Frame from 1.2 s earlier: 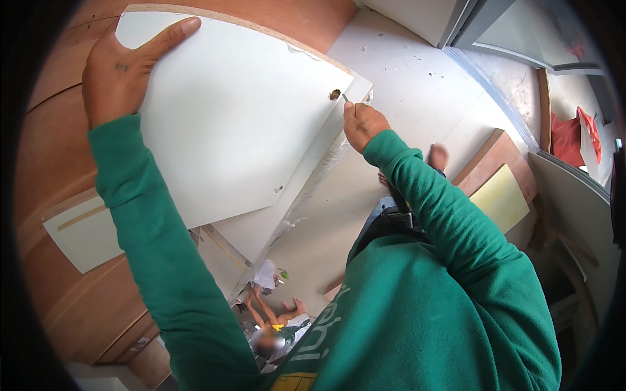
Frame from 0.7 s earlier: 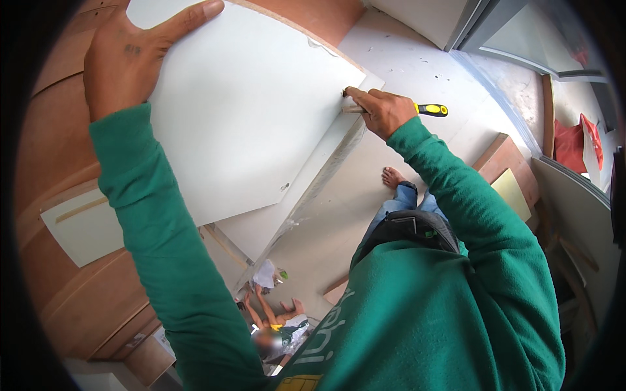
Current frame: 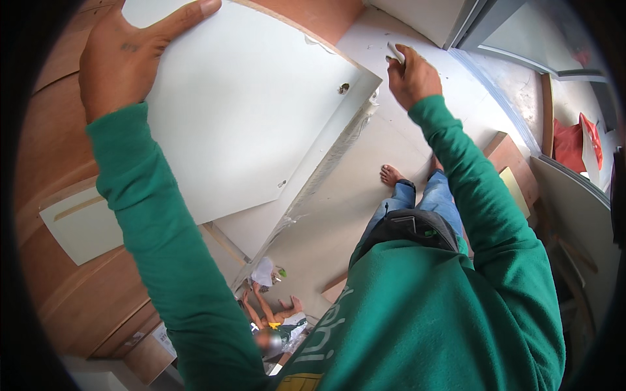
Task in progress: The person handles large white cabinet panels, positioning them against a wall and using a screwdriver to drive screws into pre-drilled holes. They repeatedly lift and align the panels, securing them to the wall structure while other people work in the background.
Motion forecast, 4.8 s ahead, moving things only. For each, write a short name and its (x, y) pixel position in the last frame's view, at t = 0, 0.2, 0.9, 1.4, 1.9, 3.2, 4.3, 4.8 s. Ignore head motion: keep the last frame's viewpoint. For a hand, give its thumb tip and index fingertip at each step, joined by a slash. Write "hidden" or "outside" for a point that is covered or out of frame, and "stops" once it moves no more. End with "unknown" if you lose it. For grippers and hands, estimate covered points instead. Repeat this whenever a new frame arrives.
white cabinet panel with round holes: (240, 104) (241, 107) (242, 110) (238, 107) (237, 108) (234, 111) (227, 136) (238, 118)
metal file with yellow and black handle: (399, 57) (398, 65) (376, 163) (353, 103) (366, 96) (355, 102) (350, 101) (384, 156)
left hand: (203, 19)/(164, 18) (198, 29)/(159, 27) (198, 31)/(157, 27) (200, 22)/(161, 15) (202, 21)/(162, 12) (234, 5)/outside (233, 3)/outside outside
right hand: (392, 63)/(399, 50) (391, 72)/(400, 74) (346, 101)/(348, 130) (353, 103)/(367, 122) (372, 110)/(379, 105) (353, 114)/(359, 113) (353, 112)/(360, 110) (349, 119)/(355, 118)

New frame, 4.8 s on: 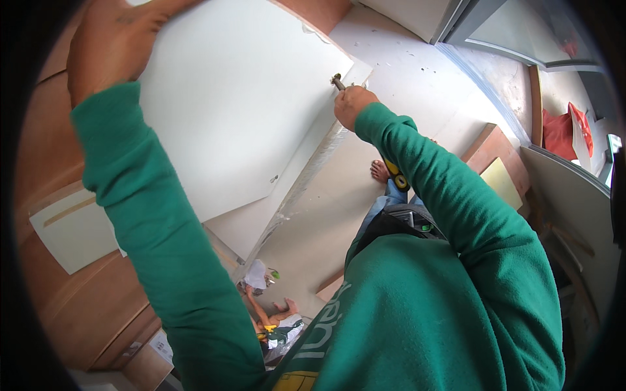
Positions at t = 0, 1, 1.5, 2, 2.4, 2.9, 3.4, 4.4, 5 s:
white cabinet panel with round holes: (233, 96) (234, 92) (240, 84) (234, 101) (138, 160) (130, 157) (171, 107) (159, 160) (162, 149)
metal file with yellow and black handle: (377, 147) (369, 150) (372, 142) (346, 109) (338, 126) (218, 14) (98, 6) outside (182, 171)
left hand: outside outside/(154, 4) outside outside/(141, 21) unknown
right hand: (341, 110)/(347, 109) (340, 94)/(335, 121) (338, 93)/(342, 114) (334, 103)/(344, 121) (283, 88)/(291, 85) (134, 57)/(162, 24) (103, 54)/(113, 17) outside (197, 181)/(201, 171)

